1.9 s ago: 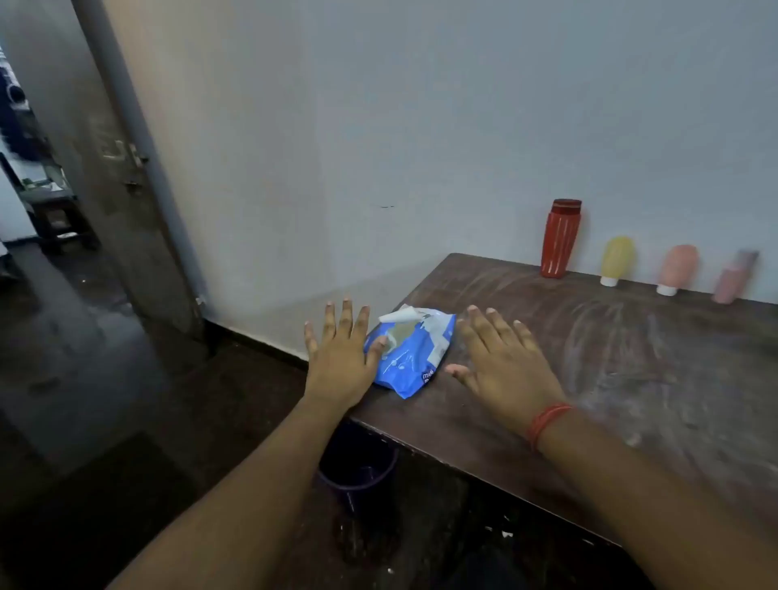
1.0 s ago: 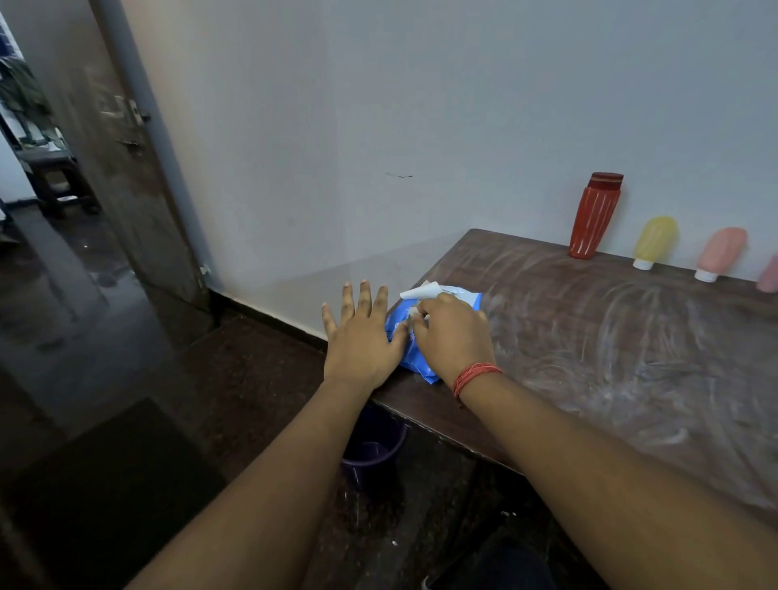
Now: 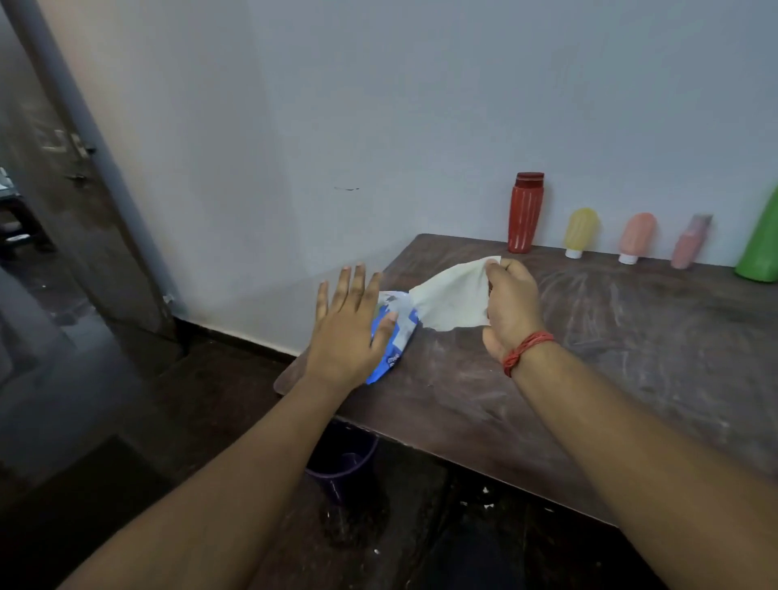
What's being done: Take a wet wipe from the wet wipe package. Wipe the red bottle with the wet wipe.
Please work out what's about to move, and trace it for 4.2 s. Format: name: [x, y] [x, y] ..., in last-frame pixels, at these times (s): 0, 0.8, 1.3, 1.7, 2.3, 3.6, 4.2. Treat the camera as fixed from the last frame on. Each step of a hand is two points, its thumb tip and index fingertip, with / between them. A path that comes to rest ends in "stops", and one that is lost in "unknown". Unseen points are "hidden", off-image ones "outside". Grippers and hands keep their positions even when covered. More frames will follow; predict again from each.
white wet wipe: [455, 296] [610, 288] [613, 304] [617, 298] [609, 303] [629, 295] [628, 289]
left hand: [387, 312]/[376, 271] [593, 276]/[597, 280] [593, 299]/[586, 269] [595, 285]/[602, 270] [582, 276]/[586, 273] [544, 241]/[513, 225] [534, 242]/[511, 225]
right hand: [489, 267]/[480, 269] [656, 261]/[631, 279] [634, 302]/[643, 274] [632, 296]/[634, 279] [639, 285]/[635, 287] [646, 284]/[634, 278] [648, 279]/[636, 271]

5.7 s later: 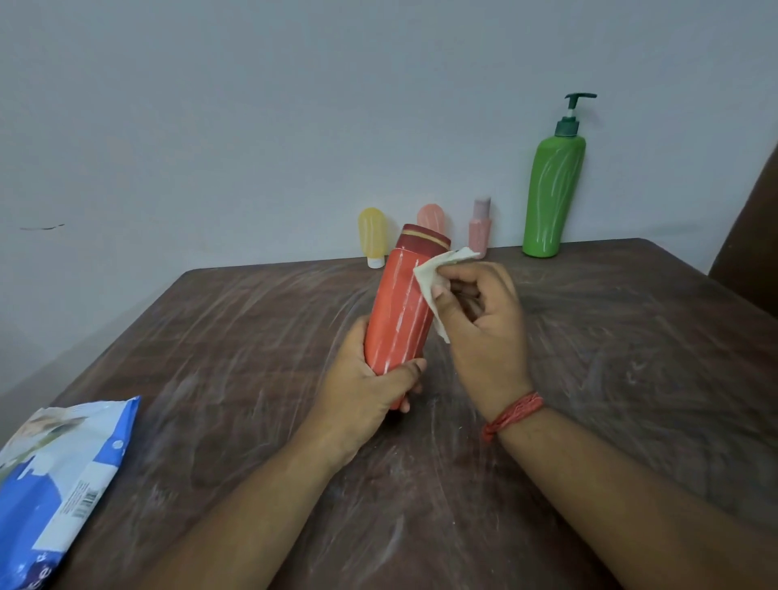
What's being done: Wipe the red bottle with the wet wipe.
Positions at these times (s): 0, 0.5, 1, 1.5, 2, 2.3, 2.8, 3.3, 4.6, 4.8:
white wet wipe: [433, 277] [424, 287] [440, 278] [426, 293] [436, 274] [433, 266] [423, 267] [419, 272] [458, 256] [457, 265]
red bottle: [402, 310] [396, 312] [406, 317] [396, 315] [415, 323] [420, 325] [421, 328] [420, 329] [435, 326] [429, 325]
left hand: [431, 361]/[399, 312] [423, 367]/[396, 316] [433, 372]/[404, 318] [427, 366]/[400, 317] [440, 374]/[416, 329] [440, 374]/[415, 332] [438, 375]/[415, 331] [440, 377]/[416, 327] [450, 378]/[419, 328] [448, 373]/[422, 329]
right hand: [439, 284]/[439, 271] [433, 291]/[431, 284] [443, 282]/[445, 273] [430, 293]/[432, 287] [452, 285]/[442, 272] [463, 283]/[444, 250] [443, 291]/[433, 259] [438, 300]/[425, 268] [475, 281]/[469, 255] [478, 292]/[466, 266]

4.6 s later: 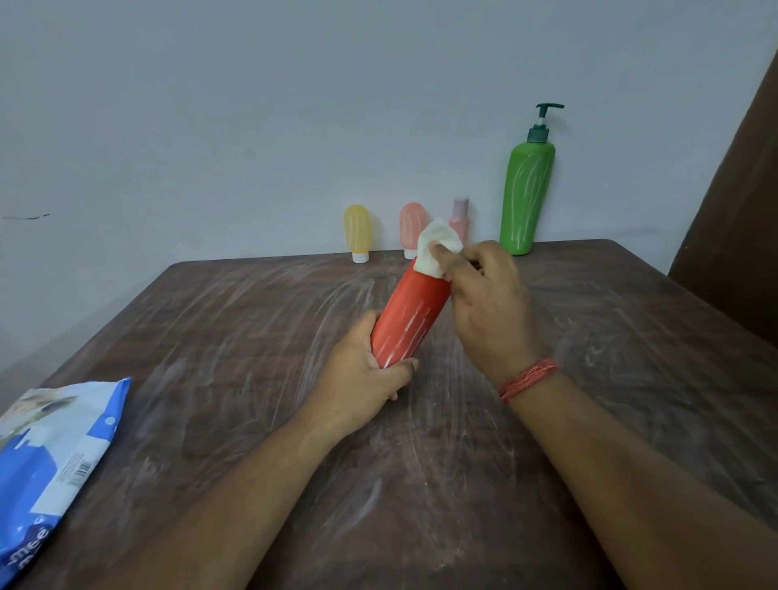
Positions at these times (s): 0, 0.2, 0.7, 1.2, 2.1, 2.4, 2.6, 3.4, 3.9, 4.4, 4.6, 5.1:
white wet wipe: [434, 247] [433, 256] [444, 272] [446, 273] [430, 282] [422, 295] [402, 309] [398, 303] [387, 324] [377, 345] [384, 320] [391, 296]
red bottle: [412, 310] [406, 308] [397, 302] [400, 305] [393, 307] [389, 305] [383, 303] [379, 299] [370, 297] [364, 298] [366, 298] [391, 297]
left hand: [425, 359]/[398, 313] [424, 354]/[400, 313] [416, 354]/[390, 305] [417, 358]/[390, 308] [408, 356]/[393, 315] [407, 355]/[392, 314] [405, 345]/[390, 313] [354, 297]/[391, 307] [344, 295]/[386, 306] [331, 295]/[378, 311] [335, 295]/[386, 313] [389, 315]/[387, 300]
right hand: [448, 270]/[444, 247] [451, 280]/[441, 257] [442, 281]/[438, 272] [445, 274]/[443, 268] [441, 286]/[431, 273] [429, 295]/[423, 286] [409, 320]/[403, 313] [413, 314]/[397, 302] [404, 328]/[383, 319] [394, 347]/[374, 339] [403, 324]/[384, 317] [414, 310]/[397, 282]

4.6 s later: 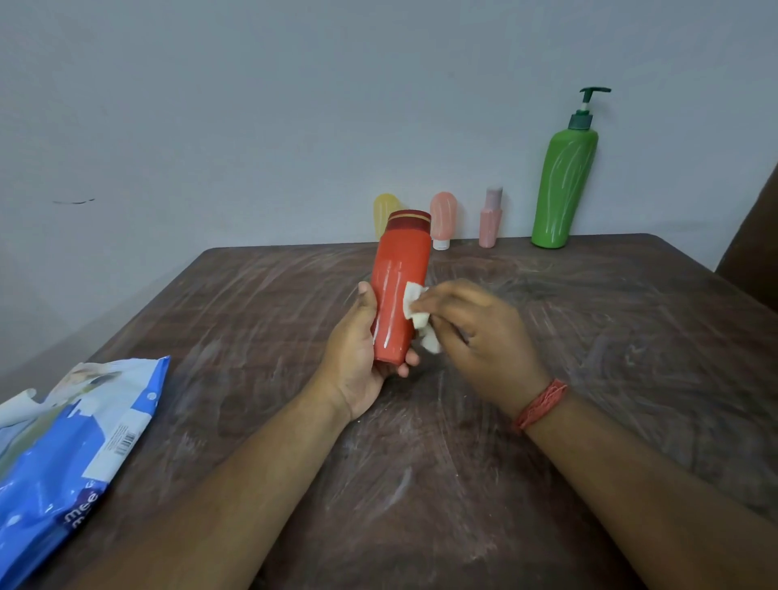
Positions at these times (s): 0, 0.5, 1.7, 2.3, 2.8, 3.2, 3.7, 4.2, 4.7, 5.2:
white wet wipe: [417, 309] [425, 285] [435, 284] [416, 300] [395, 341] [419, 313] [411, 294] [387, 348] [403, 324] [395, 353]
red bottle: [399, 286] [425, 286] [427, 282] [413, 282] [394, 280] [417, 286] [418, 272] [397, 275] [401, 268] [395, 274]
left hand: [368, 282]/[418, 303] [425, 303]/[419, 289] [449, 331]/[425, 295] [372, 284]/[425, 303] [353, 279]/[414, 304] [373, 284]/[431, 311] [396, 294]/[422, 283] [380, 299]/[420, 306] [377, 295]/[416, 299] [361, 292]/[410, 302]
right hand: [436, 314]/[417, 305] [448, 299]/[431, 271] [456, 294]/[446, 276] [432, 306]/[423, 291] [409, 342]/[401, 337] [433, 314]/[425, 306] [429, 311]/[414, 286] [406, 346]/[392, 344] [423, 325]/[406, 318] [403, 346]/[393, 348]

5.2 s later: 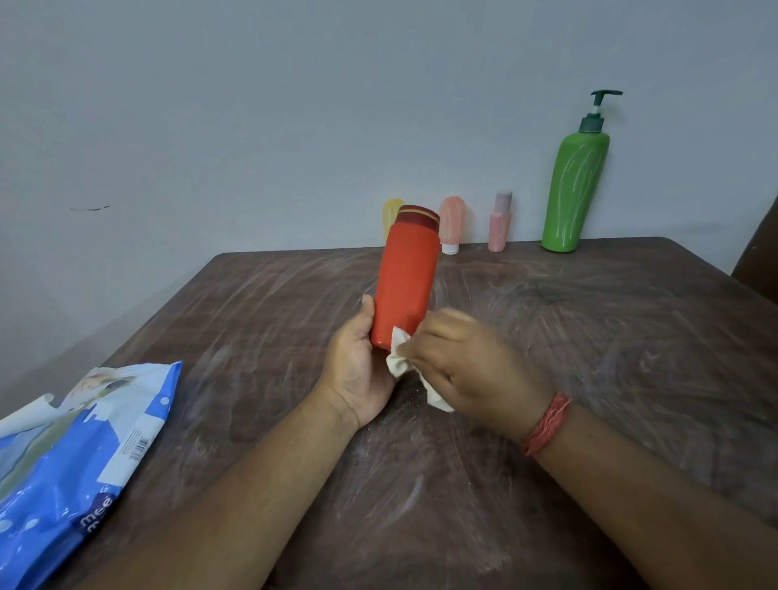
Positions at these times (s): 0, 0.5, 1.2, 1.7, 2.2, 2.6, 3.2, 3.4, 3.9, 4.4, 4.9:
white wet wipe: [405, 359] [418, 334] [434, 326] [435, 328] [434, 328] [442, 328] [424, 336] [437, 331] [442, 350] [476, 311] [541, 272]
red bottle: [405, 280] [416, 290] [381, 298] [369, 298] [369, 300] [372, 301] [371, 301] [374, 300] [388, 272] [441, 283] [472, 310]
left hand: [371, 298]/[420, 307] [387, 298]/[420, 302] [380, 287]/[421, 302] [394, 287]/[405, 292] [388, 286]/[403, 288] [384, 286]/[408, 293] [386, 288]/[414, 299] [390, 286]/[414, 292] [378, 283]/[407, 289] [403, 300]/[439, 309] [432, 312]/[457, 327]
right hand: [413, 352]/[403, 354] [431, 333]/[419, 329] [443, 317]/[435, 316] [443, 317]/[437, 319] [440, 317]/[436, 320] [449, 317]/[444, 316] [426, 327]/[427, 330] [444, 322]/[440, 320] [441, 324]/[426, 316] [477, 285]/[479, 278] [546, 241]/[547, 232]

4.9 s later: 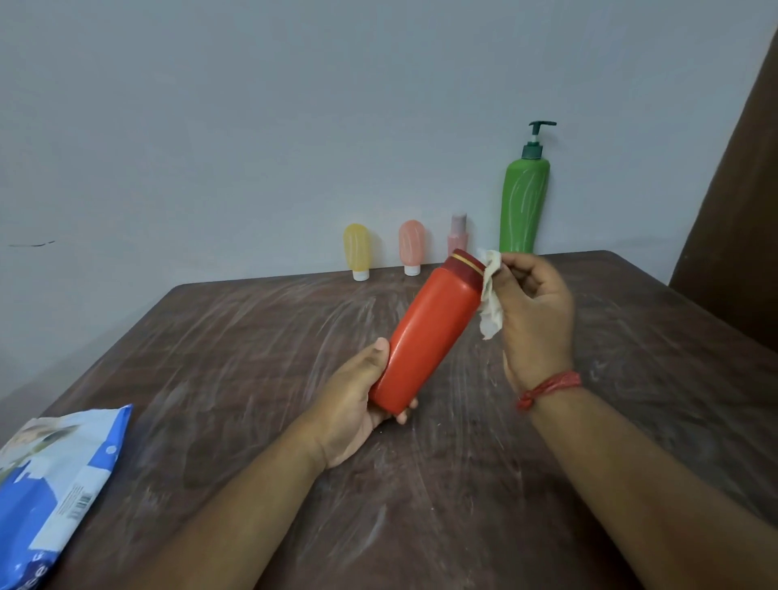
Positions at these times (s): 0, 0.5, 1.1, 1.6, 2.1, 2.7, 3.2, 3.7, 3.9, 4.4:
white wet wipe: [490, 293] [477, 273] [483, 279] [471, 274] [473, 258] [443, 285] [408, 281] [410, 290] [404, 296] [393, 305]
red bottle: [429, 332] [430, 341] [421, 337] [427, 331] [431, 321] [401, 357] [407, 365] [395, 358] [390, 357] [375, 352]
left hand: [390, 338]/[417, 349] [384, 337]/[414, 351] [378, 334]/[402, 347] [386, 338]/[404, 342] [447, 368]/[388, 309] [376, 318]/[423, 333] [400, 330]/[409, 346] [377, 319]/[396, 324] [372, 320]/[394, 322] [354, 315]/[406, 326]
right hand: [493, 264]/[492, 256] [468, 273]/[471, 260] [470, 276]/[480, 271] [476, 273]/[470, 274] [474, 281]/[458, 291] [447, 278]/[438, 282] [433, 298]/[421, 278] [437, 315]/[425, 306] [416, 318]/[408, 298] [411, 331]/[398, 318]

